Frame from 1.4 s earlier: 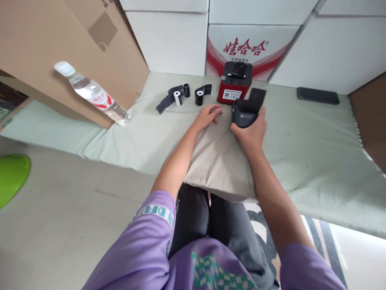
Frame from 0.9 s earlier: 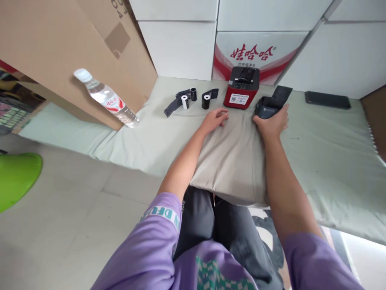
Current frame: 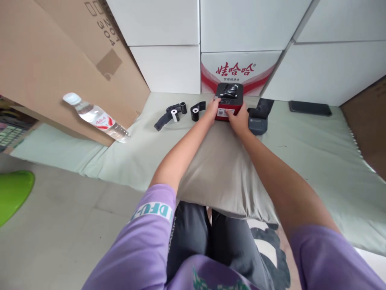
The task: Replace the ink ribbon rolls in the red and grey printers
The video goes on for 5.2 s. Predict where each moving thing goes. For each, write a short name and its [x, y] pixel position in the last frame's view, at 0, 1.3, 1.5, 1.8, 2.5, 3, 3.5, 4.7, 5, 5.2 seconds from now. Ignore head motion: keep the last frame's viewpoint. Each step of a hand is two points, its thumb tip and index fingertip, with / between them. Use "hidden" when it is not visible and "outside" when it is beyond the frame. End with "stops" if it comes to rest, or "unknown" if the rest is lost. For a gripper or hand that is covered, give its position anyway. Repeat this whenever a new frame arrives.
red printer with black lid: [229, 101] [227, 129] stops
black ink ribbon roll with white core: hidden hidden hidden hidden [226, 122] [226, 122] [226, 122] [226, 124] [223, 107] [216, 93]
left hand: [219, 100]/[222, 96] [212, 128]/[218, 115] [211, 128]/[218, 115] [210, 128]/[208, 112] [212, 127]/[209, 111] [213, 128]/[214, 112] [214, 117]/[216, 115] [224, 128]/[226, 122] [223, 117]/[220, 106] [220, 107]/[217, 98]
right hand: [226, 110]/[236, 99] [170, 210]/[176, 208] [170, 208]/[175, 207] [170, 208]/[176, 207] [171, 208]/[177, 207] [168, 210]/[173, 209] [167, 207]/[173, 206] [167, 208]/[169, 205] [168, 208]/[172, 205] [169, 208]/[174, 206]

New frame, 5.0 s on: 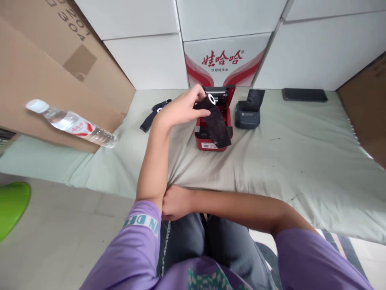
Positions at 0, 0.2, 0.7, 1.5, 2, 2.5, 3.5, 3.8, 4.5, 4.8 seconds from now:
black ink ribbon roll with white core: [207, 103] [198, 88] [188, 85] [159, 76] [159, 93] [160, 102] hidden hidden hidden [170, 114]
black ink ribbon roll with white core: [182, 110] [182, 110] [182, 110] [182, 110] [182, 110] [182, 110] [182, 110] [182, 110] [181, 108] [184, 63]
left hand: [209, 114]/[204, 102] [204, 103]/[200, 93] [199, 90]/[192, 83] [163, 69]/[161, 74] [172, 99]/[162, 94] [172, 93]/[163, 98] [179, 99]/[173, 103] [174, 92]/[170, 102] [189, 111]/[185, 105] [179, 64]/[169, 67]

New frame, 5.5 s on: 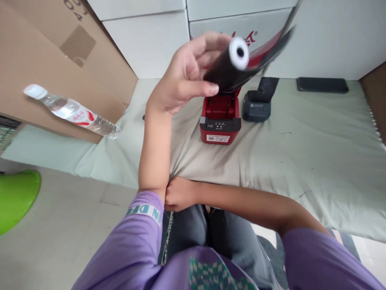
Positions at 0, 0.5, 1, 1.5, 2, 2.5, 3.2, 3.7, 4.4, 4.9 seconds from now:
black ink ribbon roll with white core: [228, 65] [231, 80] [223, 81] [224, 103] [222, 107] [220, 109] hidden hidden hidden hidden
left hand: [218, 88]/[230, 58] [230, 97]/[242, 81] [229, 95]/[228, 80] [222, 115]/[222, 109] [219, 115]/[219, 108] [225, 112]/[225, 107] [230, 87]/[236, 70] [224, 95]/[216, 110] [248, 93]/[214, 114] [249, 95]/[212, 111]

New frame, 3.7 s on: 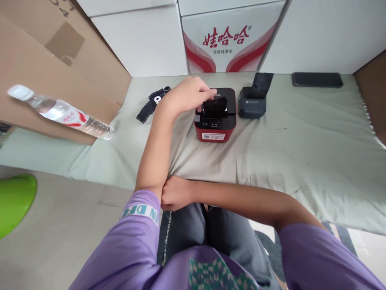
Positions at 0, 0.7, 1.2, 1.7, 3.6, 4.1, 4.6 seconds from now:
red printer with black lid: [215, 116] [218, 119] [218, 118] [212, 116] [215, 85] stops
small grey printer: [252, 103] [252, 103] [252, 103] hidden [249, 101] [222, 122] [210, 124]
left hand: [218, 92]/[211, 107] [240, 89]/[207, 112] [243, 91]/[206, 108] [203, 98]/[196, 110] [200, 87]/[200, 79] [214, 99]/[202, 78] [201, 100]/[203, 108]
right hand: [161, 204]/[166, 201] [160, 204]/[165, 201] [160, 204]/[165, 202] [217, 84]/[216, 97] [238, 111]/[274, 82] [214, 134]/[242, 102] [204, 134]/[224, 103]

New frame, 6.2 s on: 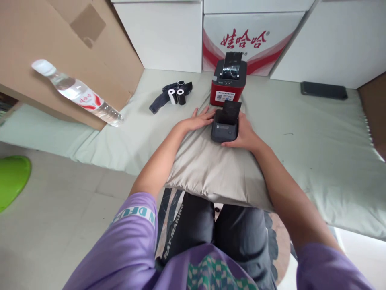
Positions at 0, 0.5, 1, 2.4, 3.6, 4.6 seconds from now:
black ink ribbon roll with white core: hidden hidden hidden hidden [223, 123] [192, 75]
left hand: [213, 120]/[220, 111] [214, 118]/[220, 110] [214, 119]/[220, 110] [219, 108]/[218, 114] [219, 124]/[226, 122] [206, 76]/[193, 74]
right hand: [221, 146]/[231, 106] [221, 147]/[238, 101] [220, 146]/[242, 100] [229, 130]/[239, 101] [238, 121]/[227, 134] [258, 110]/[240, 115]

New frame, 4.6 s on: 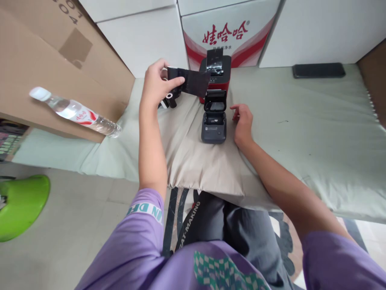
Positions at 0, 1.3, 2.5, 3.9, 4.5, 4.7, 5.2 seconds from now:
black ink ribbon roll with white core: [171, 100] hidden [202, 86] [213, 90] [218, 98] [220, 101] [215, 107]
black ink ribbon roll with white core: [174, 78] [182, 92] hidden hidden [180, 96] stops
left hand: [187, 78]/[175, 77] [192, 93]/[182, 89] [203, 92]/[202, 83] [220, 100]/[223, 78] [222, 108]/[226, 85] [220, 112]/[219, 104] [219, 107]/[224, 106]
right hand: [245, 103]/[230, 110] [239, 103]/[228, 113] [236, 103]/[229, 112] [245, 104]/[242, 103] [244, 102]/[241, 104] stops

